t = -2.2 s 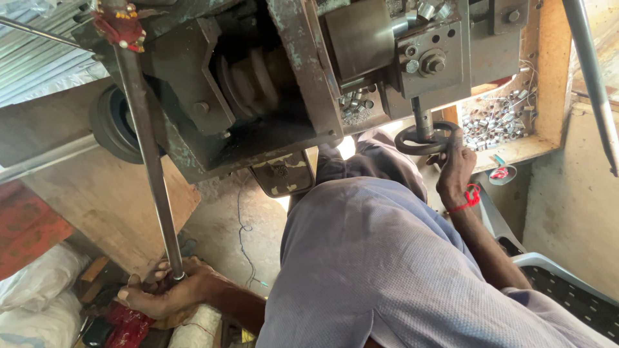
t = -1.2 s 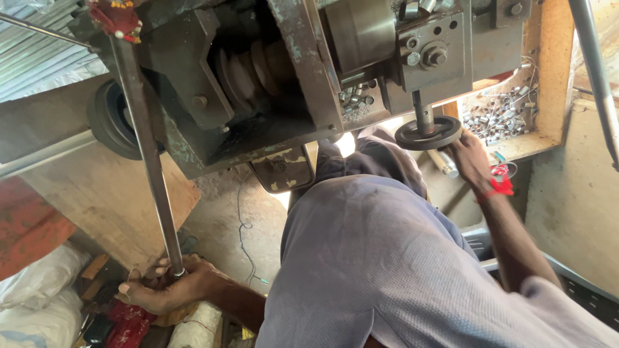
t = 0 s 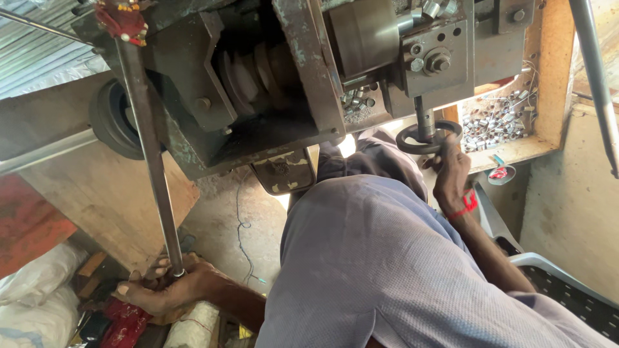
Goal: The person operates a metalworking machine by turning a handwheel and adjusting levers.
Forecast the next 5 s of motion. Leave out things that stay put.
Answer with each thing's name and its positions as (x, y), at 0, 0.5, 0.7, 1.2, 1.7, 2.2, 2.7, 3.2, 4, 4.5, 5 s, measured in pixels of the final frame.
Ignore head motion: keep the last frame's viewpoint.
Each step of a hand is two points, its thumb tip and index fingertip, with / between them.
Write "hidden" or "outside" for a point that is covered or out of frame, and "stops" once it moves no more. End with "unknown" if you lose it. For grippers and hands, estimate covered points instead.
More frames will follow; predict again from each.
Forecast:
left hand: (117, 287)/(145, 279) (129, 282)/(134, 274) (120, 287)/(145, 269) (120, 289)/(141, 269) (128, 286)/(134, 270) (150, 265)/(122, 285) (119, 286)/(147, 274) (132, 281)/(137, 269) (120, 285)/(149, 267) (118, 287)/(142, 269) (120, 289)/(141, 264)
right hand: (449, 142)/(428, 151) (481, 128)/(453, 155) (458, 135)/(440, 158) (438, 154)/(430, 161) (408, 150)/(406, 144) (423, 150)/(417, 161) (485, 129)/(451, 153) (407, 149)/(410, 148) (410, 154)/(404, 150) (428, 150)/(419, 158) (474, 130)/(447, 155)

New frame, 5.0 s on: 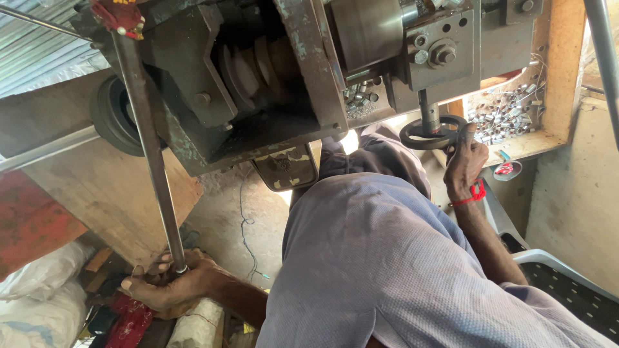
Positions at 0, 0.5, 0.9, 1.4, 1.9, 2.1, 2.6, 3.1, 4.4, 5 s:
left hand: (122, 287)/(143, 263) (123, 283)/(148, 267) (128, 285)/(138, 269) (123, 283)/(145, 270) (123, 284)/(143, 277) (121, 287)/(147, 273) (123, 288)/(147, 268) (154, 264)/(126, 283) (123, 286)/(148, 270) (142, 274)/(134, 276)
right hand: (475, 125)/(448, 150) (413, 144)/(412, 148) (431, 153)/(420, 157) (412, 152)/(409, 152) (431, 142)/(423, 155) (472, 130)/(443, 148) (491, 125)/(457, 147) (415, 136)/(414, 134) (443, 139)/(428, 154) (485, 123)/(451, 150)

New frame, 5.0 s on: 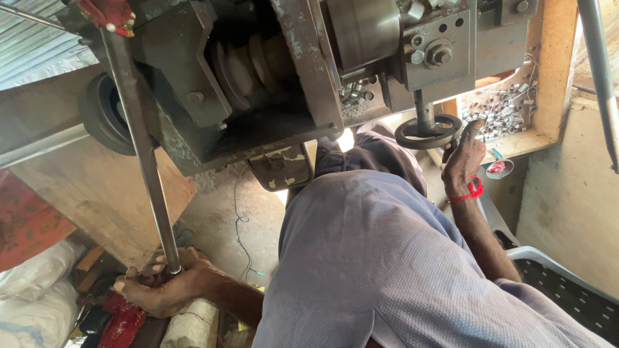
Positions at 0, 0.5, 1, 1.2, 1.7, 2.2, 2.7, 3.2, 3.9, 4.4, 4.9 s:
left hand: (134, 273)/(126, 275) (151, 255)/(119, 282) (123, 280)/(138, 281) (112, 285)/(143, 277) (111, 286)/(134, 266) (121, 282)/(133, 264) (133, 274)/(125, 277) (120, 286)/(122, 270) (115, 285)/(140, 274) (115, 286)/(135, 271) (121, 288)/(133, 270)
right hand: (482, 122)/(448, 149) (430, 133)/(431, 136) (425, 138)/(410, 132) (409, 154)/(404, 148) (426, 147)/(415, 152) (477, 123)/(445, 151) (405, 145)/(406, 158) (409, 144)/(404, 141) (410, 147)/(407, 144) (471, 127)/(441, 152) (474, 126)/(446, 151)

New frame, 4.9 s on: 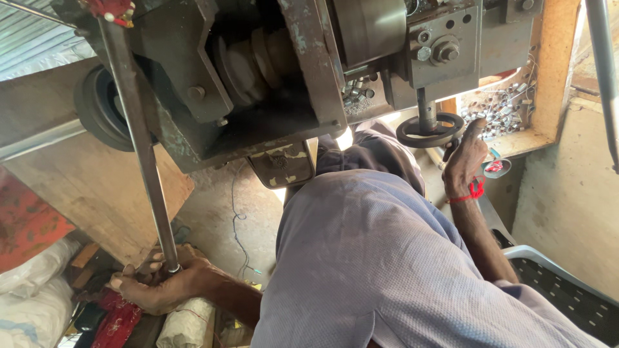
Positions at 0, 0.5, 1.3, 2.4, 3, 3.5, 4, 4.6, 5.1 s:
left hand: (120, 283)/(132, 265) (109, 278)/(130, 262) (108, 281)/(136, 264) (133, 268)/(127, 267) (148, 254)/(116, 278) (112, 285)/(132, 262) (125, 266)/(132, 262) (113, 286)/(132, 266) (112, 282)/(134, 263)
right hand: (478, 123)/(449, 147) (450, 140)/(436, 145) (437, 139)/(430, 138) (484, 123)/(450, 149) (427, 155)/(419, 158) (401, 150)/(400, 151) (425, 148)/(413, 154) (485, 126)/(447, 146) (405, 138)/(408, 138)

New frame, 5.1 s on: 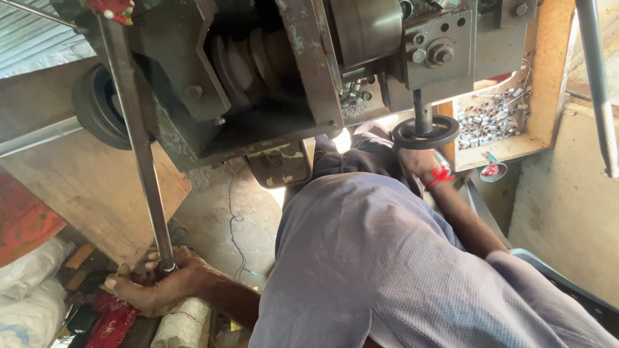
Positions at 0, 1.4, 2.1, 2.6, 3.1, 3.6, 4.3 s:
left hand: (110, 284)/(133, 264) (108, 285)/(132, 267) (114, 285)/(135, 268) (129, 277)/(108, 281) (157, 271)/(126, 283) (120, 284)/(121, 280) (112, 289)/(130, 269)
right hand: (405, 140)/(407, 140) (452, 134)/(426, 148) (484, 128)/(447, 151) (406, 136)/(407, 144) (416, 138)/(409, 132) (431, 148)/(424, 145) (473, 131)/(439, 154)

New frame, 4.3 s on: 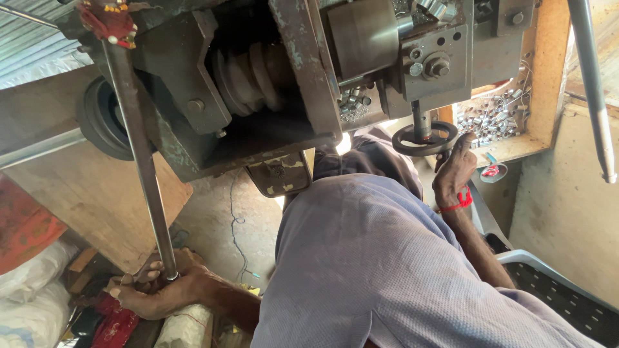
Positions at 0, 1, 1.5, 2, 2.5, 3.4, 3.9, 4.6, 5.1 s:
left hand: (116, 294)/(133, 274) (118, 294)/(130, 280) (121, 292)/(139, 271) (111, 290)/(133, 274) (111, 294)/(132, 274) (137, 284)/(115, 287) (109, 293)/(133, 280) (108, 294)/(131, 278) (108, 297)/(126, 281)
right hand: (474, 135)/(440, 158) (427, 161)/(420, 161) (407, 154)/(401, 143) (426, 148)/(413, 160) (473, 136)/(441, 160) (401, 163)/(398, 161) (407, 165)/(399, 164) (463, 144)/(430, 164) (471, 136)/(439, 156)

